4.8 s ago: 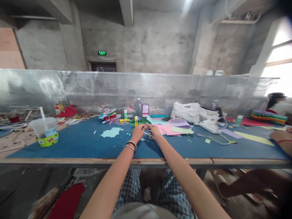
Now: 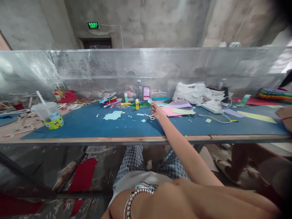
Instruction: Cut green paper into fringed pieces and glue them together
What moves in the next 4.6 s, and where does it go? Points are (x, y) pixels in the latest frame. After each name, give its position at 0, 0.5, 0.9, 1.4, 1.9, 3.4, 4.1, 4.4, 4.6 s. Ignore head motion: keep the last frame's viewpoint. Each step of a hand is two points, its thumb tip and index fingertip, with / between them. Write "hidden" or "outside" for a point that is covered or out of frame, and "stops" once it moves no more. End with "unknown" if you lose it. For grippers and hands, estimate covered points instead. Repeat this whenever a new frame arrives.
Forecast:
small green paper strip: (152, 105) (152, 104) (153, 104) (150, 103) (147, 105) stops
right hand: (152, 102)/(152, 104) (152, 102)/(152, 104) (152, 101)/(152, 103) (151, 101)/(150, 103) (147, 104)/(147, 106) (147, 105)/(147, 107) (146, 106)/(146, 107) stops

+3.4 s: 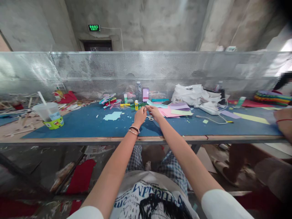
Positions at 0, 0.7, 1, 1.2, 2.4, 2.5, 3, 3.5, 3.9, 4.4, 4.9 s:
white-handled scissors: (150, 117) (150, 117) (150, 117) (150, 117) (147, 117) (147, 117) (146, 116) (149, 110) (146, 111) (144, 114) (143, 115)
small green paper strip: (146, 106) (145, 106) (145, 106) (145, 106) (139, 109) (139, 109) (140, 109) (138, 109) stops
right hand: (146, 106)/(146, 108) (145, 107)/(145, 108) (145, 107)/(144, 107) (145, 106)/(143, 107) (149, 118)/(146, 115) (148, 117)/(146, 116) (147, 119)/(146, 115) (149, 110)/(150, 110) (149, 112)/(147, 108) (143, 116)/(142, 114) (143, 117)/(141, 114)

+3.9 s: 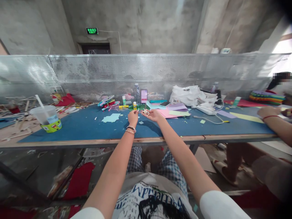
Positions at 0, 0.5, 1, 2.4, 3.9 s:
right hand: (147, 113)/(145, 109) (141, 118)/(141, 116) (141, 118)/(140, 115) (142, 118)/(139, 115) (144, 116)/(143, 113)

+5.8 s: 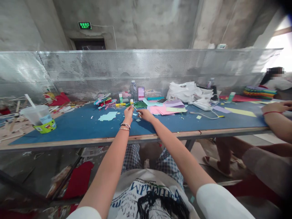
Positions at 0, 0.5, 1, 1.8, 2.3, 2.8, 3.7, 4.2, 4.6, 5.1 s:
white-handled scissors: (138, 112) (137, 112) (137, 113) (139, 111) (139, 112) (139, 112) (144, 106) (146, 106) stops
small green paper strip: (133, 106) (132, 106) (133, 105) (135, 105) (135, 106) (135, 105) (138, 105) (140, 105) (142, 107) (141, 107)
left hand: (133, 106)/(133, 106) (131, 104)/(133, 109) (134, 105)/(135, 106) (135, 105)/(137, 107) (136, 105)/(137, 108) (135, 105)/(137, 107) (137, 105)/(139, 109) (139, 103)/(141, 107) (142, 108)/(143, 108) (141, 110)/(143, 111)
right hand: (140, 115)/(136, 113) (138, 116)/(135, 114) (136, 117)/(135, 115) (137, 115)/(137, 114) (137, 114)/(138, 115) (139, 113)/(140, 115) (140, 106)/(139, 105) (141, 104)/(141, 106) stops

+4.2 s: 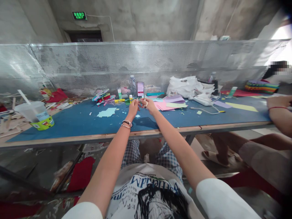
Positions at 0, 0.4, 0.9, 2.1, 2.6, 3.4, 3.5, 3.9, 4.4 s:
white-handled scissors: (145, 101) (146, 102) (146, 103) (138, 111) stops
small green paper strip: (139, 100) (141, 102) (140, 103) (134, 104) (134, 103) stops
left hand: (138, 99)/(141, 103) (141, 103)/(143, 103) (140, 106)/(142, 107) (131, 102)/(134, 105) (133, 103)/(135, 104) stops
right hand: (140, 100)/(141, 101) (141, 100)/(143, 103) (140, 101)/(141, 103) (138, 112)/(137, 112) (138, 111)/(138, 112) (137, 110)/(135, 110) stops

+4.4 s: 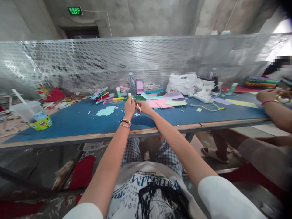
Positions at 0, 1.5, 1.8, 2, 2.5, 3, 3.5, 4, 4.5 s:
right hand: (135, 107)/(136, 109) (135, 106)/(136, 107) (135, 106)/(137, 108) (135, 106)/(137, 108) (139, 105)/(139, 102) (140, 106)/(139, 103) (141, 107)/(139, 104) (140, 107)/(138, 105) (138, 107)/(137, 106)

